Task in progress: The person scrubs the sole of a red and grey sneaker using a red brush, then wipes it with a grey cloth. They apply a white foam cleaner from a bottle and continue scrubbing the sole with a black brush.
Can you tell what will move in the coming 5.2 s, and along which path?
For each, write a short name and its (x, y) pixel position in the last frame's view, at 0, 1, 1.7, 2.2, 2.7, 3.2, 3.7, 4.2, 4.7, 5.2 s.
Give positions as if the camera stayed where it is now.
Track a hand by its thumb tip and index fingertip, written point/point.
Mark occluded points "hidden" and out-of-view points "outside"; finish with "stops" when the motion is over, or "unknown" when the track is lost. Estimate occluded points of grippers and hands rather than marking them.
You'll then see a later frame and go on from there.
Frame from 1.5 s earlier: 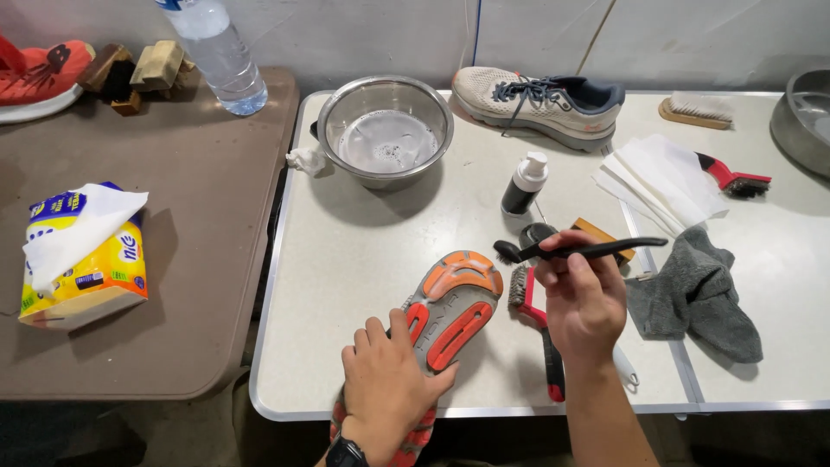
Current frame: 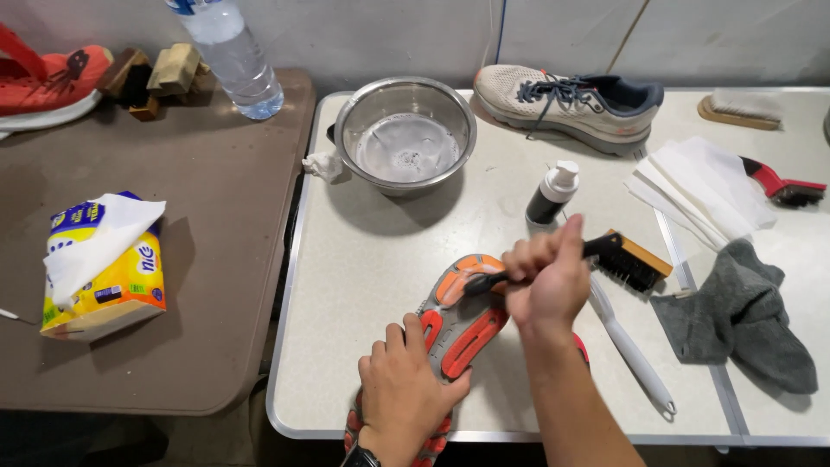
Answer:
red and grey sneaker: (445, 353) (445, 352) (424, 363) (434, 359) (444, 345) (443, 334) (447, 303) (453, 299) stops
black long-handled brush: (542, 262) (535, 269) (553, 329) (548, 349) (494, 269) (483, 256) (485, 223) (490, 216) (484, 226) (484, 206)
left hand: (473, 373)/(411, 322) (474, 371)/(411, 319) (436, 331)/(453, 246) (445, 246)/(485, 273) (429, 238)/(448, 255) (432, 228)/(443, 257) (420, 212)/(436, 229) (426, 208)/(444, 223) (427, 204)/(448, 226) (429, 203)/(445, 230)
right hand: (578, 217)/(557, 264) (555, 219)/(546, 266) (552, 337)/(543, 331) (562, 360)/(547, 345) (496, 244)/(515, 274) (489, 223)/(504, 248) (490, 195)/(502, 220) (496, 190)/(507, 216) (484, 193)/(499, 218) (485, 171)/(504, 199)

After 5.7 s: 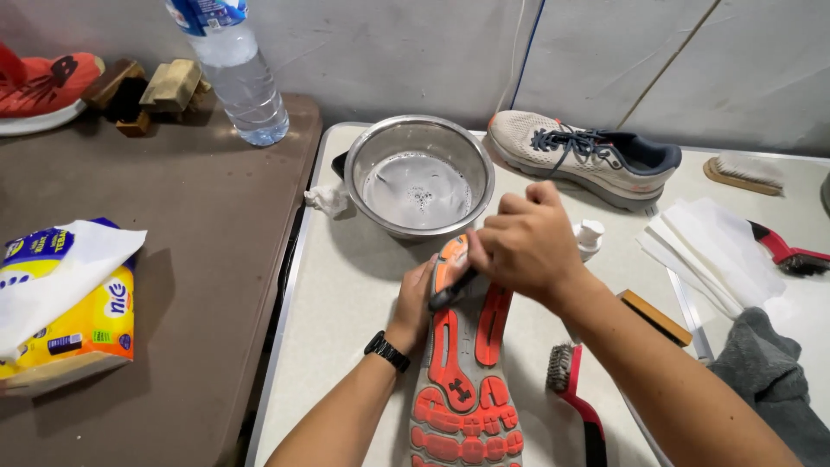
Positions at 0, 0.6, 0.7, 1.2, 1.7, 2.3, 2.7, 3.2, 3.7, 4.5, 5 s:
black long-handled brush: (477, 269) (484, 209) (469, 246) (476, 266) (483, 237) (493, 231) (495, 259) (496, 267) (569, 239) (527, 276) (532, 267)
right hand: (471, 229)/(493, 250) (484, 176)/(505, 201) (461, 208)/(482, 229) (469, 227)/(492, 244) (477, 197)/(500, 218) (490, 196)/(512, 218) (493, 222)/(514, 248) (493, 227)/(516, 253) (550, 240)/(561, 262) (523, 288)/(512, 250) (528, 280)/(514, 252)

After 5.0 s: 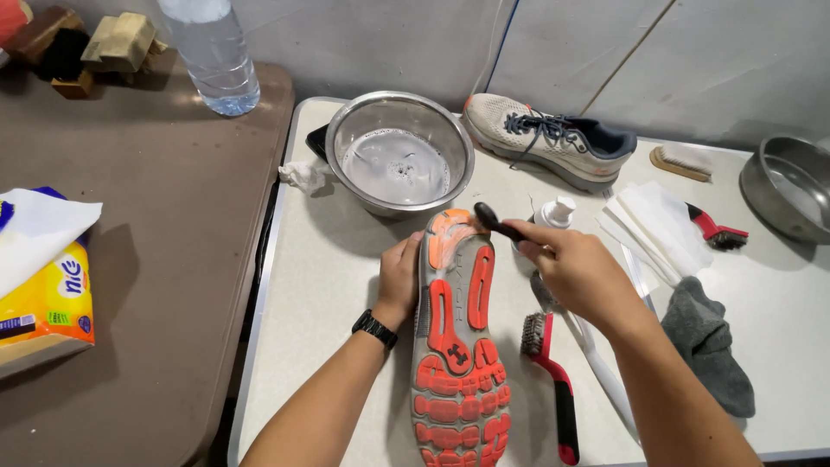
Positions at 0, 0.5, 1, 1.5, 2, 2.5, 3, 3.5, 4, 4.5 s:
red and grey sneaker: (459, 337) (455, 338) (454, 340) (453, 338) (449, 339) (450, 338) (443, 339) (460, 333) (464, 358) (488, 361)
black long-handled brush: (523, 237) (515, 245) (490, 249) (504, 249) (488, 284) (480, 290) (488, 278) (530, 271) (513, 281) (515, 277)
left hand: (420, 232)/(437, 246) (424, 235)/(434, 262) (421, 234)/(430, 260) (422, 232)/(427, 261) (420, 232)/(427, 257) (424, 234)/(430, 258) (420, 229)/(430, 258) (402, 230)/(422, 241) (408, 326)/(416, 250) (417, 358)/(441, 281)
right hand: (521, 249)/(506, 224) (510, 260)/(491, 234) (481, 252)/(456, 238) (502, 261)/(480, 239) (488, 298)/(461, 281) (485, 294)/(452, 282) (494, 282)/(463, 270) (546, 270)/(557, 227) (527, 241)/(527, 235) (496, 275)/(499, 273)

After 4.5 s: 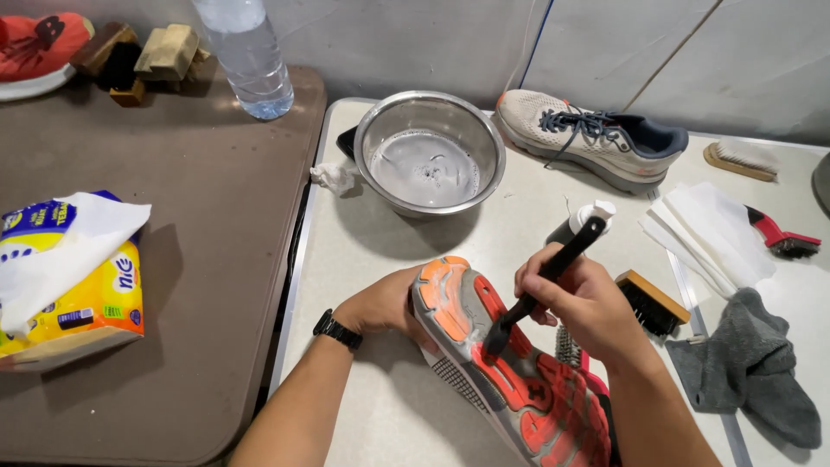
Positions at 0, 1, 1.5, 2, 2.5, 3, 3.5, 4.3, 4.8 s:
black long-handled brush: (543, 284) (530, 287) (538, 281) (540, 283) (537, 283) (532, 279) (529, 293) (522, 290) (526, 286)
left hand: (439, 364)/(466, 285) (445, 365)/(473, 282) (441, 361)/(469, 281) (440, 363)/(471, 287) (437, 362)/(469, 292) (434, 358)/(465, 292) (433, 357)/(464, 294) (430, 354)/(462, 297) (427, 355)/(459, 302)
right hand: (523, 281)/(527, 278) (517, 274)/(517, 281) (525, 263)/(525, 271) (528, 269)/(528, 276) (526, 271)/(524, 279) (515, 267)/(515, 278) (508, 282)/(510, 293) (503, 282)/(505, 292) (509, 276)/(510, 285)

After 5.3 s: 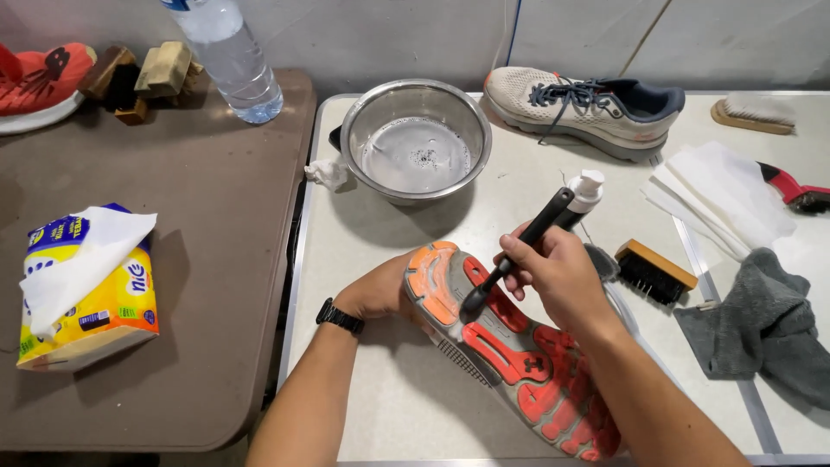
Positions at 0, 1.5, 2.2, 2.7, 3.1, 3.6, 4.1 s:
red and grey sneaker: (508, 350) (499, 374) (491, 373) (492, 358) (501, 351) stops
black long-handled brush: (517, 252) (680, 362) (661, 373) (683, 377) (498, 236) (437, 229) (436, 197)
left hand: (420, 339)/(450, 289) (416, 377)/(429, 309) (407, 380)/(420, 297) (419, 342)/(440, 272) (426, 348)/(446, 264) (427, 344)/(451, 270) (426, 341)/(445, 288)
right hand: (500, 237)/(502, 247) (680, 353)/(673, 351) (677, 368)/(668, 357) (689, 375)/(687, 365) (495, 222)/(495, 222) (426, 224)/(428, 227) (425, 189)/(427, 205)

